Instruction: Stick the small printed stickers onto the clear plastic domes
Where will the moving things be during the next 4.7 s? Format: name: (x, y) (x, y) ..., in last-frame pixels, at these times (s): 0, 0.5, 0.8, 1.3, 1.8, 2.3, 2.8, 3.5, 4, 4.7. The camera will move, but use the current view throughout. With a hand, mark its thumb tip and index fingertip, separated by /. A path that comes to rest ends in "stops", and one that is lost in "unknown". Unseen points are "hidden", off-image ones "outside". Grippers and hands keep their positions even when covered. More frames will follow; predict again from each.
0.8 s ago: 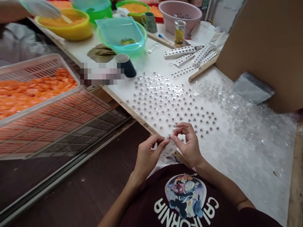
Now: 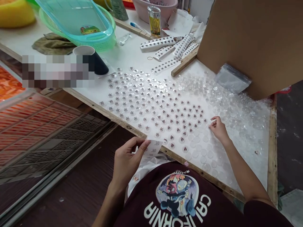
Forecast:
white sticker backing strip: (153, 148) (153, 148) (152, 149) (154, 149) (161, 154) (163, 150) (152, 161) (154, 154) (162, 151) (157, 145)
small printed sticker: hidden hidden hidden hidden hidden hidden hidden hidden (165, 142) (218, 126)
left hand: (150, 142)/(148, 146) (148, 144)/(147, 147) (147, 144)/(147, 147) (149, 143)/(148, 147) (157, 146)/(157, 146) (159, 144)/(160, 142) (158, 143)/(159, 139) (150, 143)/(147, 151) (158, 144)/(157, 149) (153, 142)/(151, 147)
right hand: (211, 126)/(212, 120) (211, 120)/(212, 122) (213, 114)/(214, 115) (211, 116)/(212, 115) (171, 142)/(170, 139) (165, 143)/(166, 142) (151, 152)/(150, 150) (159, 140)/(162, 142) (161, 139)/(169, 128) (217, 125)/(223, 119)

